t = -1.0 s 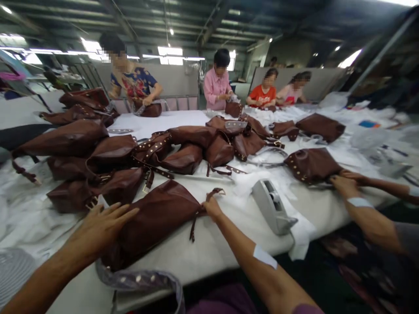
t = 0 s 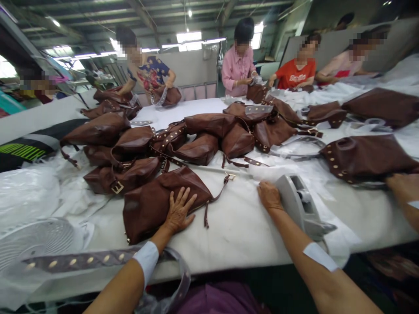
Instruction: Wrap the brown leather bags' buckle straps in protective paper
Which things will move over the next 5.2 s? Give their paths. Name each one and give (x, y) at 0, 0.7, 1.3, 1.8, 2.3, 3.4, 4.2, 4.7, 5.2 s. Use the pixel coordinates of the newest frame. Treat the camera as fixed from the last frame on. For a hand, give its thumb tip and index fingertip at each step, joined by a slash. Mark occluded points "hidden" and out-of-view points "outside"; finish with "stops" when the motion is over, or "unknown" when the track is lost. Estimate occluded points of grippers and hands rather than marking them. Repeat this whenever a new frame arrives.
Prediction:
small translucent protective paper sleeve: hidden hidden (212, 197) (196, 207) (216, 222) (231, 220) (219, 213) (221, 232) (256, 208)
left hand: (192, 213)/(196, 196) (189, 209)/(194, 193) (211, 208)/(210, 208) (194, 221)/(195, 221) (196, 231)/(197, 220) (207, 211)/(205, 213) (217, 208)/(213, 207) (219, 222)/(217, 221) (209, 208)/(207, 207)

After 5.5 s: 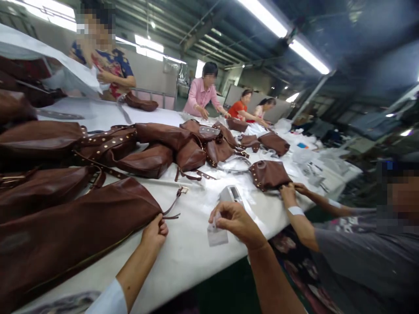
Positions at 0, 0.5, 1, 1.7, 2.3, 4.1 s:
brown leather bag with gold zipper and studded strap: (82, 231) (89, 228) (87, 228) (87, 229) (93, 231) (94, 228)
small translucent protective paper sleeve: (217, 233) (193, 267) (186, 266) (183, 261) (173, 272) (151, 252)
left hand: (163, 216)/(158, 219) (163, 230)/(159, 232) (161, 231)/(157, 236) (162, 232)/(156, 237) (161, 251)/(156, 256) (152, 234)/(147, 239)
right hand: (212, 223)/(215, 222) (179, 249)/(187, 247) (172, 249)/(177, 248) (169, 245)/(174, 246) (164, 245)/(170, 250) (151, 235)/(153, 238)

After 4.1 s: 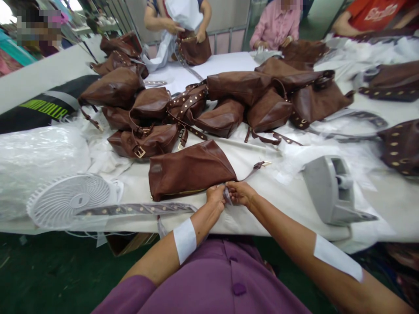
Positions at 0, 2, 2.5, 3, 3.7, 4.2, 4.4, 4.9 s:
brown leather bag with gold zipper and studded strap: (191, 169) (188, 169) (188, 168) (189, 169) (190, 169) (184, 172) stops
small translucent protective paper sleeve: (227, 197) (228, 204) (229, 210) (233, 213) (234, 213) (233, 214) (234, 216) (229, 211)

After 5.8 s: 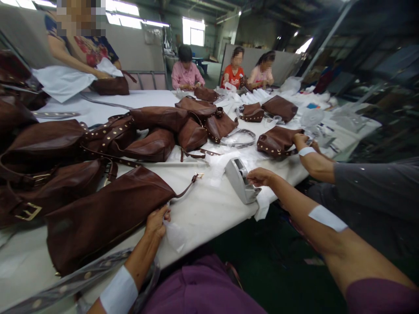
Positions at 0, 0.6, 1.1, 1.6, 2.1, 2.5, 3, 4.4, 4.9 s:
brown leather bag with gold zipper and studded strap: (108, 215) (109, 217) (106, 216) (107, 215) (119, 209) (119, 209) (117, 209) (123, 207) (125, 207)
small translucent protective paper sleeve: (174, 235) (175, 234) (174, 234) (174, 234) (176, 233) (173, 235) (174, 235) (186, 231) (183, 233)
strip of clear tape: (245, 177) (255, 190) (255, 190) (254, 192) (216, 208) (165, 211) (163, 211) (172, 212) (175, 210)
right hand: (245, 178)/(248, 178) (259, 188)/(260, 190) (259, 191)/(260, 193) (257, 193)/(261, 194) (216, 209)/(217, 210) (166, 210)/(165, 212) (166, 210)/(164, 211) (173, 211)/(170, 208) (178, 209)/(176, 210)

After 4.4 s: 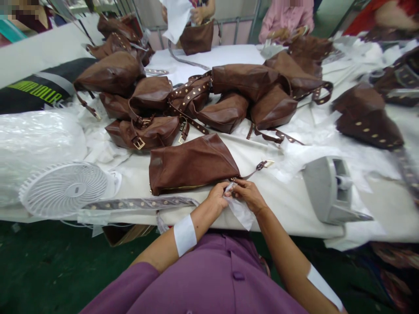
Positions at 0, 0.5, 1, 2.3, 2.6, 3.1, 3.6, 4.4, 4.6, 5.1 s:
brown leather bag with gold zipper and studded strap: (192, 164) (193, 165) (195, 165) (194, 166) (195, 167) (184, 172) (198, 166) stops
small translucent protective paper sleeve: (240, 211) (236, 211) (240, 216) (236, 214) (236, 215) (239, 222) (236, 200) (251, 213) stops
right hand: (232, 187)/(228, 182) (237, 187)/(233, 186) (242, 188)/(239, 190) (244, 192)/(239, 191) (239, 192)/(234, 191) (232, 190)/(234, 193) (238, 185)/(241, 188) stops

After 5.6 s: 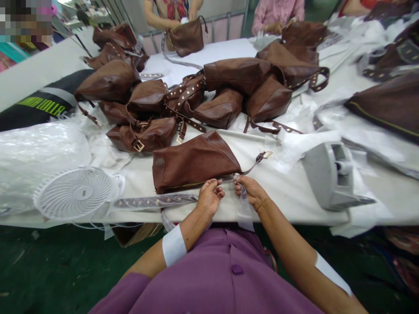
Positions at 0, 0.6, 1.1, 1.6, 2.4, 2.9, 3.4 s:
left hand: (220, 183)/(215, 181) (225, 188)/(223, 183) (221, 186)/(219, 182) (220, 183)/(218, 184) (220, 188)/(219, 189) (222, 186)/(220, 180) (220, 185)/(220, 187)

